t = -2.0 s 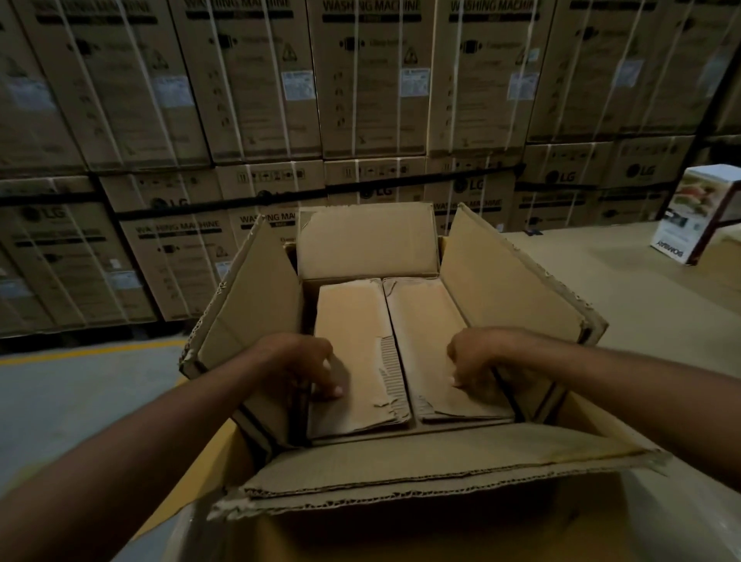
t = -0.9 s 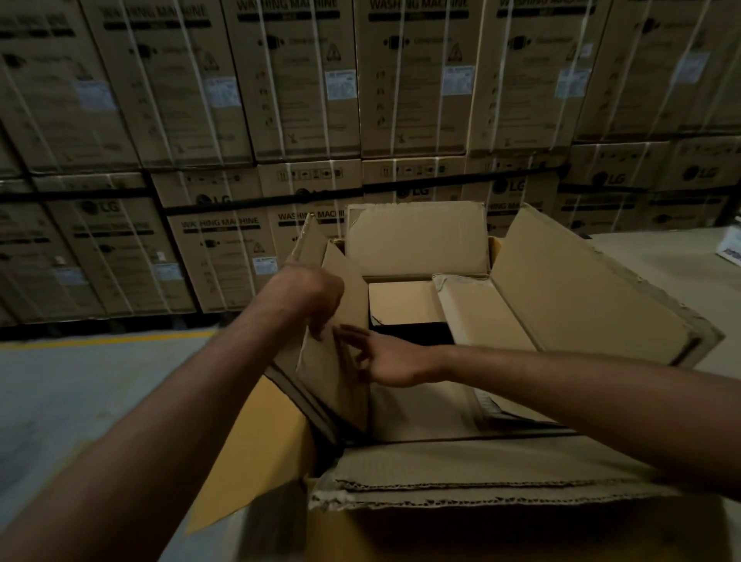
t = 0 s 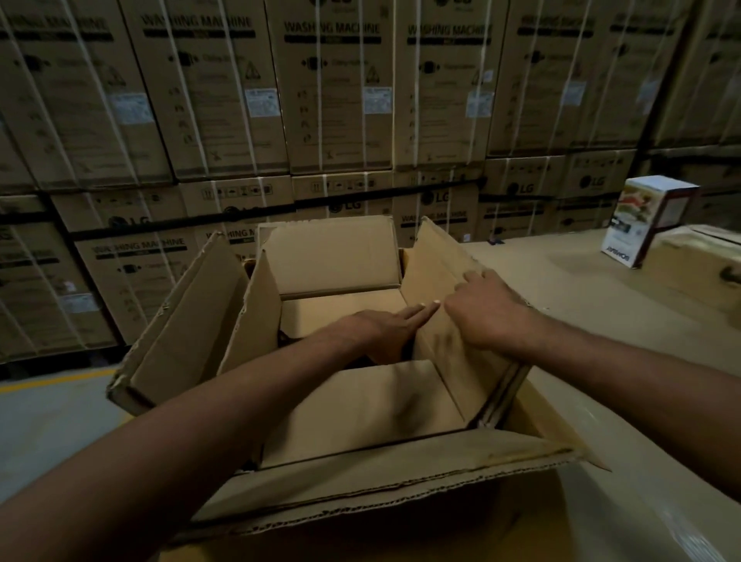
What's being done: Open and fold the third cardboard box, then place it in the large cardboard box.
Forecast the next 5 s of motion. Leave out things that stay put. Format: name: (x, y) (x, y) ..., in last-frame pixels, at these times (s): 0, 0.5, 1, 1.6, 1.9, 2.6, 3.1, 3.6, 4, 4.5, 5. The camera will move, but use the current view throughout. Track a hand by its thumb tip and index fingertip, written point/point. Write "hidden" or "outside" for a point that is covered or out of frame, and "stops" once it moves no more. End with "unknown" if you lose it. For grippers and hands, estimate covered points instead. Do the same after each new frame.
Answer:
small brown cardboard box: (359, 365) (363, 369) (361, 368) (357, 375) (353, 378) (349, 370) (352, 373) (349, 377) (344, 365) (342, 368) (356, 369)
left hand: (403, 353)/(441, 304) (359, 378)/(361, 368) (352, 330)/(338, 348) (328, 407)/(319, 393) (316, 386)/(319, 349) (286, 306)/(290, 283) (285, 319)/(297, 281) (279, 338)/(286, 310) (302, 343)/(298, 325) (334, 364)/(329, 334) (271, 373)/(274, 349)
right hand: (455, 322)/(453, 317) (425, 360)/(419, 352) (404, 340)/(408, 352) (401, 386)/(388, 365) (380, 376)/(372, 331) (388, 304)/(373, 266) (384, 308)/(369, 272) (403, 304)/(406, 292) (387, 304)/(392, 300) (443, 341)/(448, 328) (465, 347)/(456, 327)

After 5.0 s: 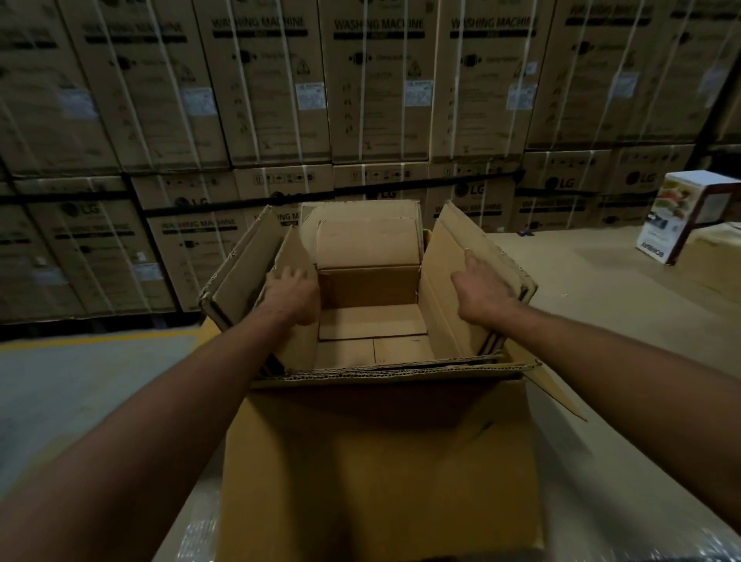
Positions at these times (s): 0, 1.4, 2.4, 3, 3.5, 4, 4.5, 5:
small brown cardboard box: (373, 315) (356, 315) (365, 310) (363, 317) (360, 314) (330, 316) (355, 323) (365, 307)
left hand: (306, 310)/(310, 295) (335, 298)/(326, 275) (452, 361)/(477, 333) (414, 340)/(416, 314) (324, 325)/(320, 315) (271, 308)/(280, 299) (377, 336)/(387, 321) (420, 351)/(423, 330)
right hand: (465, 305)/(459, 289) (429, 302)/(426, 289) (485, 298)/(478, 290) (450, 293)/(441, 284) (399, 314)/(395, 302) (351, 348)/(354, 328) (421, 305)/(420, 289) (473, 294)/(474, 269)

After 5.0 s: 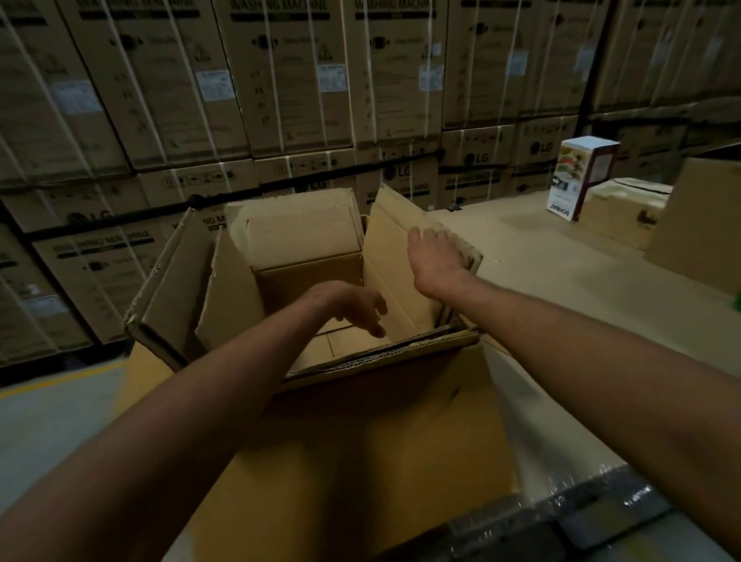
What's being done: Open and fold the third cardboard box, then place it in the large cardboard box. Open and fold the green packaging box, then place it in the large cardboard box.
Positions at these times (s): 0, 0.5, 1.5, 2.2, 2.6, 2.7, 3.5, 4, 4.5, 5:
small brown cardboard box: (318, 301) (321, 312) (319, 314) (325, 317) (326, 319) (325, 317) (323, 310) (319, 301) (312, 296) (312, 296)
left hand: (382, 335)/(380, 314) (231, 303)/(223, 288) (211, 279)/(203, 278) (252, 357)/(251, 341) (262, 376)/(255, 360) (270, 373)/(257, 358) (353, 355)/(339, 364) (347, 332)/(333, 314) (531, 353)/(514, 317) outside
right hand: (424, 270)/(420, 246) (402, 263)/(407, 259) (409, 253)/(413, 250) (398, 331)/(399, 317) (405, 346)/(405, 337) (401, 347)/(403, 338) (357, 347)/(372, 363) (373, 314)/(375, 305) (563, 346)/(560, 332) outside

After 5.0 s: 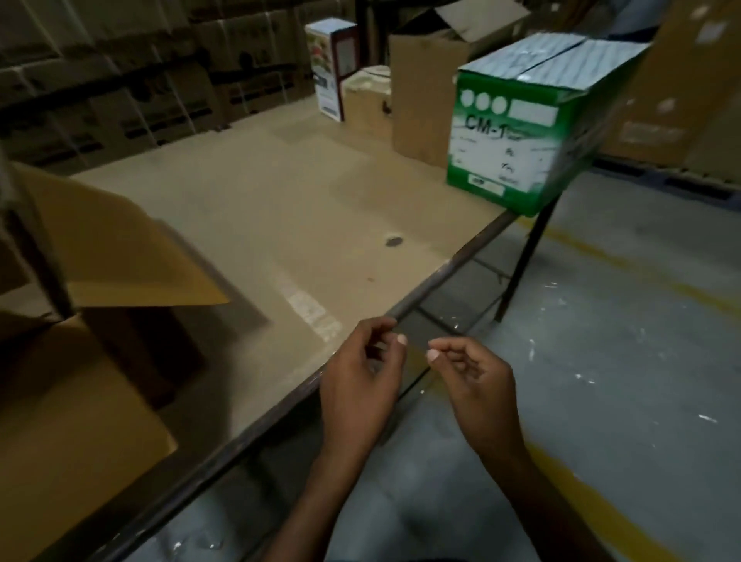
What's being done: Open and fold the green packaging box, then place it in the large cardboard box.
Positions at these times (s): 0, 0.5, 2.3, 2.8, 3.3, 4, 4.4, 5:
green and white tape box: (535, 122) (535, 122) (571, 168) (513, 129) (408, 58) outside outside outside
left hand: (405, 335)/(404, 323) (505, 228)/(506, 223) (534, 89)/(516, 75) unknown
right hand: (440, 350)/(437, 344) (532, 252)/(526, 250) (623, 132)/(650, 119) unknown

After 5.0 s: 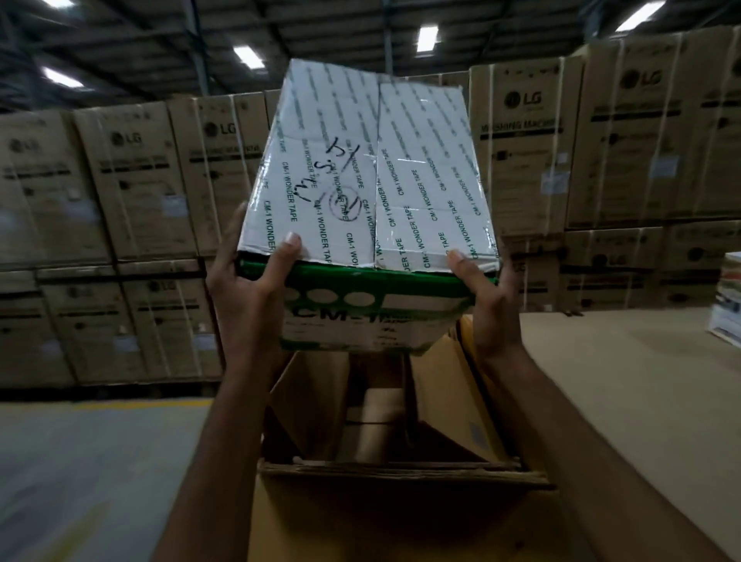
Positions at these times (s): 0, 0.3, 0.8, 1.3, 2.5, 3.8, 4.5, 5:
small brown cardboard box: (376, 406) (376, 406) (376, 406) (376, 406) (376, 406) (395, 446) (410, 427) (408, 431)
green and white tape box: (370, 220) (340, 242) (341, 254) (340, 302) (394, 301) (334, 316) (333, 317) (352, 317)
left hand: (289, 236)/(256, 207) (270, 225)/(241, 196) (287, 193)/(264, 176) (355, 253)/(330, 208) (365, 275)/(328, 247) (373, 298)/(352, 249) (377, 299)/(355, 253) (386, 266)/(355, 236)
right hand: (450, 257)/(465, 228) (422, 251)/(437, 237) (430, 259)/(416, 260) (426, 274)/(419, 281) (456, 245)/(462, 245) (393, 410)/(381, 405) (469, 367)/(471, 370) (457, 333)/(446, 344)

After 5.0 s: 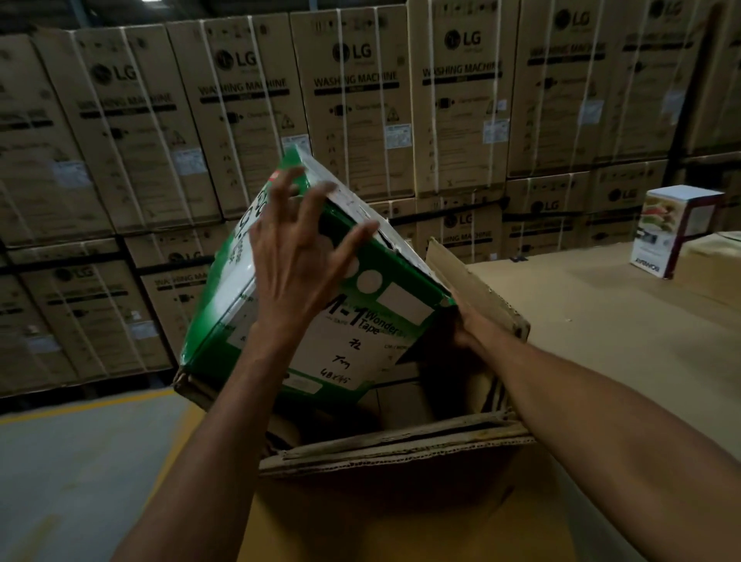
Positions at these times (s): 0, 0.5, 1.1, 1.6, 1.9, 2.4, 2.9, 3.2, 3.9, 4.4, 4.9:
small brown cardboard box: (394, 394) (380, 434) stops
green and white tape box: (324, 284) (402, 253) (383, 306) (376, 338) (380, 343) (375, 343) (373, 349) (382, 343) (384, 327) (378, 339) (366, 338)
left hand: (363, 219)/(319, 186) (353, 165)/(328, 167) (292, 248)/(293, 247) (313, 310)/(308, 310) (320, 320)/(320, 337) (319, 324)/(306, 328) (372, 334)/(373, 330) (381, 306)/(391, 303) (493, 288)/(505, 273) (373, 293)/(363, 304) (335, 254)/(329, 253)
right hand: (436, 289)/(426, 301) (492, 224)/(466, 227) (465, 226)/(430, 236) (435, 287)/(421, 301) (426, 301)/(422, 320) (412, 301)/(425, 280) (368, 322)/(366, 308) (384, 290)/(379, 277) (497, 286)/(500, 277) (379, 304)/(380, 309) (351, 278)/(337, 262)

